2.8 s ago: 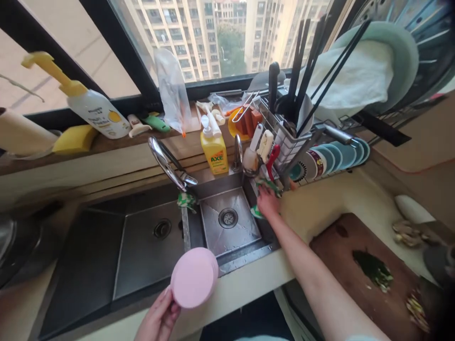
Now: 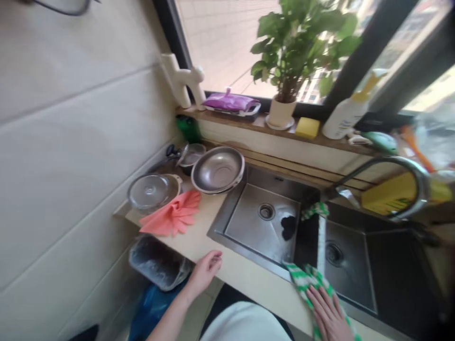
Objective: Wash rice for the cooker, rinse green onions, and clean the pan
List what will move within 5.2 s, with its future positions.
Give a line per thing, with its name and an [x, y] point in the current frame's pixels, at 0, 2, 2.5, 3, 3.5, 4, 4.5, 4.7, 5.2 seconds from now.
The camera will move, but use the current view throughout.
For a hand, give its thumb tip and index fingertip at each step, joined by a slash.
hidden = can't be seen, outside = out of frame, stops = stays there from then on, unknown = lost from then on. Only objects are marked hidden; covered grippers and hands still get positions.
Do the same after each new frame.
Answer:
green and white striped cloth: [318, 295] hidden hidden [322, 218] stops
clear plastic chopper bowl: [150, 192] [149, 192] [132, 194] [48, 202] [187, 246] [194, 243] stops
chopper blade with white shaft: hidden hidden hidden hidden [151, 196] [151, 196] [151, 193] [116, 201] [179, 239]
left hand: [222, 262]/[221, 256] [129, 189]/[138, 193] [118, 194]/[121, 194] [14, 250]/[36, 201] [173, 274]/[174, 234] [169, 255]/[171, 234] [152, 191]/[155, 191] [113, 206]/[121, 205] [176, 240]/[185, 241]
right hand: [318, 311]/[311, 289] [149, 167]/[165, 176] [137, 168]/[152, 172] [114, 184]/[134, 158] [215, 221]/[208, 219] unknown

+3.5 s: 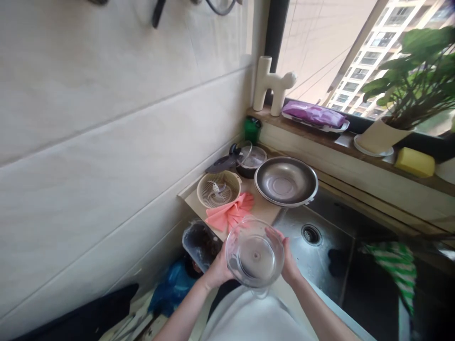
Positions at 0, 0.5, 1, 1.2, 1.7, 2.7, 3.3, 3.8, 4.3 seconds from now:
chopper blade with white shaft: [218, 189] [218, 189] [216, 187] [206, 192] [259, 247] [257, 247] hidden hidden hidden
dark translucent chopper lid: [223, 165] [223, 165] [223, 165] [223, 165] [237, 162] [323, 229] [252, 250] stops
left hand: [243, 279]/[234, 234] [230, 254]/[231, 232] [217, 185]/[218, 185] [203, 195]/[207, 196] [257, 247]/[262, 251] [255, 249]/[262, 246] [232, 252]/[227, 256] [233, 254]/[229, 248] [242, 214]/[242, 210]

